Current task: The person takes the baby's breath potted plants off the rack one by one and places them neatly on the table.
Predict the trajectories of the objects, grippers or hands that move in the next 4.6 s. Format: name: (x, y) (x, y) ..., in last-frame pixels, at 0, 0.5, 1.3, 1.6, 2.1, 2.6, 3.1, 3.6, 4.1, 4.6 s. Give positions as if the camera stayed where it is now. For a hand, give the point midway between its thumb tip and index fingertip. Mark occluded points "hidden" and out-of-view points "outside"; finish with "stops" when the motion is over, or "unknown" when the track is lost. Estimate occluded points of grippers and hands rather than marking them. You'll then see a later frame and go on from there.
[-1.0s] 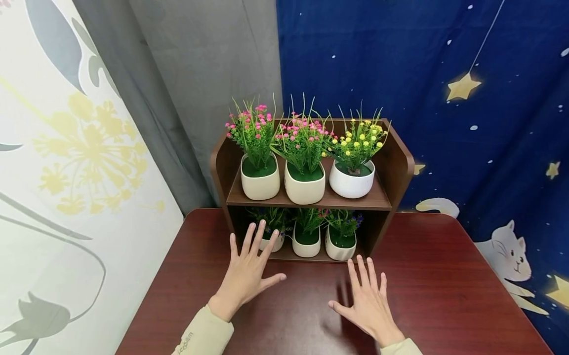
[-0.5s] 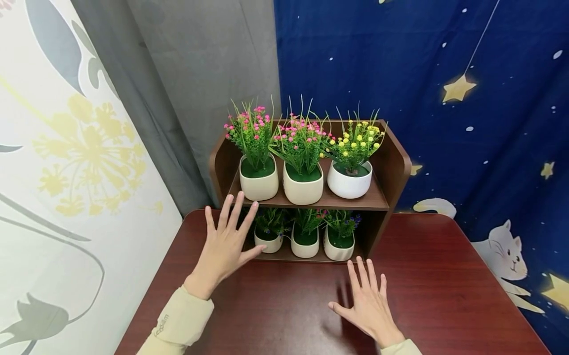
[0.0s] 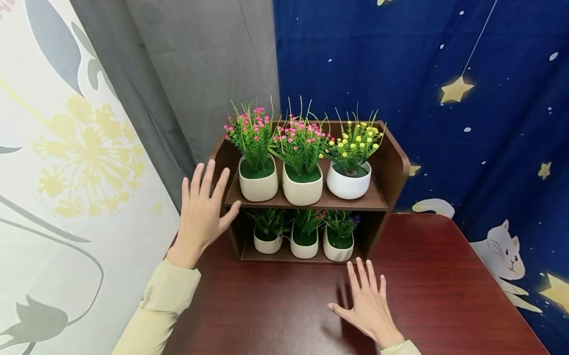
left hand: (228, 185) (217, 165) (211, 161) stops

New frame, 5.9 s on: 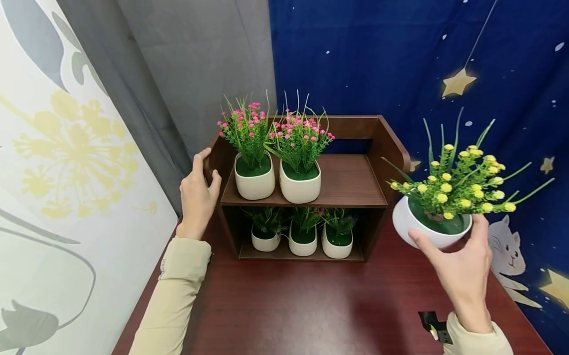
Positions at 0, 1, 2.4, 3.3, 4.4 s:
yellow baby's breath in round white pot: (443, 204) (480, 230) (455, 245) (454, 233) (451, 233)
right hand: (433, 219) (478, 240) (456, 256) (454, 246) (464, 211)

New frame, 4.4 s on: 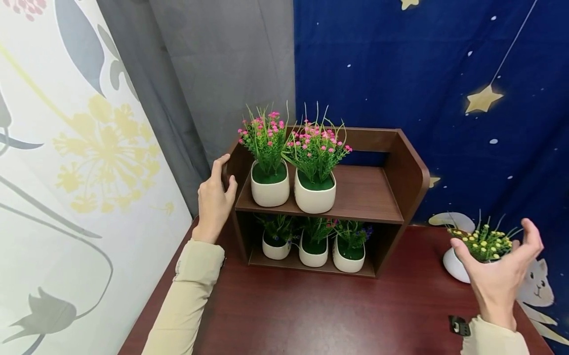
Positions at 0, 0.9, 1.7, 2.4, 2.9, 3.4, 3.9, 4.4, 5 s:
pink baby's breath in cream pot with lettering: (316, 174) (316, 174) (316, 174) (315, 173) (316, 173) (331, 172) (353, 167) (399, 164) (460, 185)
right hand: (486, 231) (420, 209) (332, 195) (312, 184) (313, 184) (327, 185) (348, 183) (391, 185) (449, 206)

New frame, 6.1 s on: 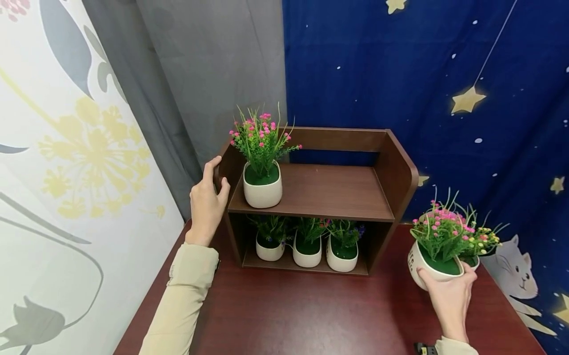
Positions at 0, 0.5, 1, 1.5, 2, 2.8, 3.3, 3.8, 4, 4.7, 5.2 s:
pink baby's breath in cream pot with lettering: (439, 251) (427, 260) (425, 262) (426, 260) (427, 261) (425, 259) (426, 258) (423, 254) (424, 252) (417, 249) (417, 249)
right hand: (439, 266) (427, 275) (426, 277) (428, 273) (426, 272) (425, 270) (424, 268) (423, 265) (423, 263) (428, 268) (436, 248)

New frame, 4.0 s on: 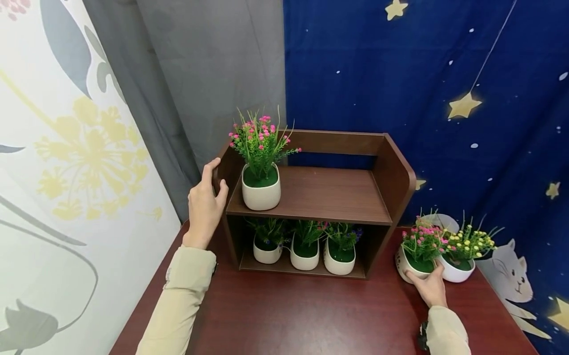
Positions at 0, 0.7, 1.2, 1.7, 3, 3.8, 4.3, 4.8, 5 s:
pink baby's breath in cream pot: (260, 172) (260, 172) (260, 172) (260, 172) (260, 172) (260, 170) (263, 170) (280, 166) (289, 163)
right hand: (419, 265) (424, 271) (432, 251) (343, 233) (266, 191) (255, 183) (259, 183) (277, 179) (284, 178)

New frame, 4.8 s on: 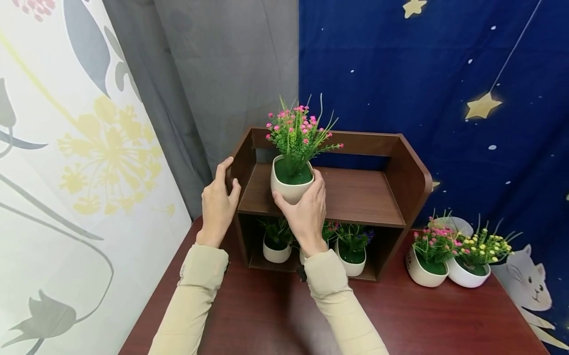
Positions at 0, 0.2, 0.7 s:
pink baby's breath in cream pot: (293, 166) (302, 164) (326, 159)
right hand: (289, 179) (297, 178) (320, 180)

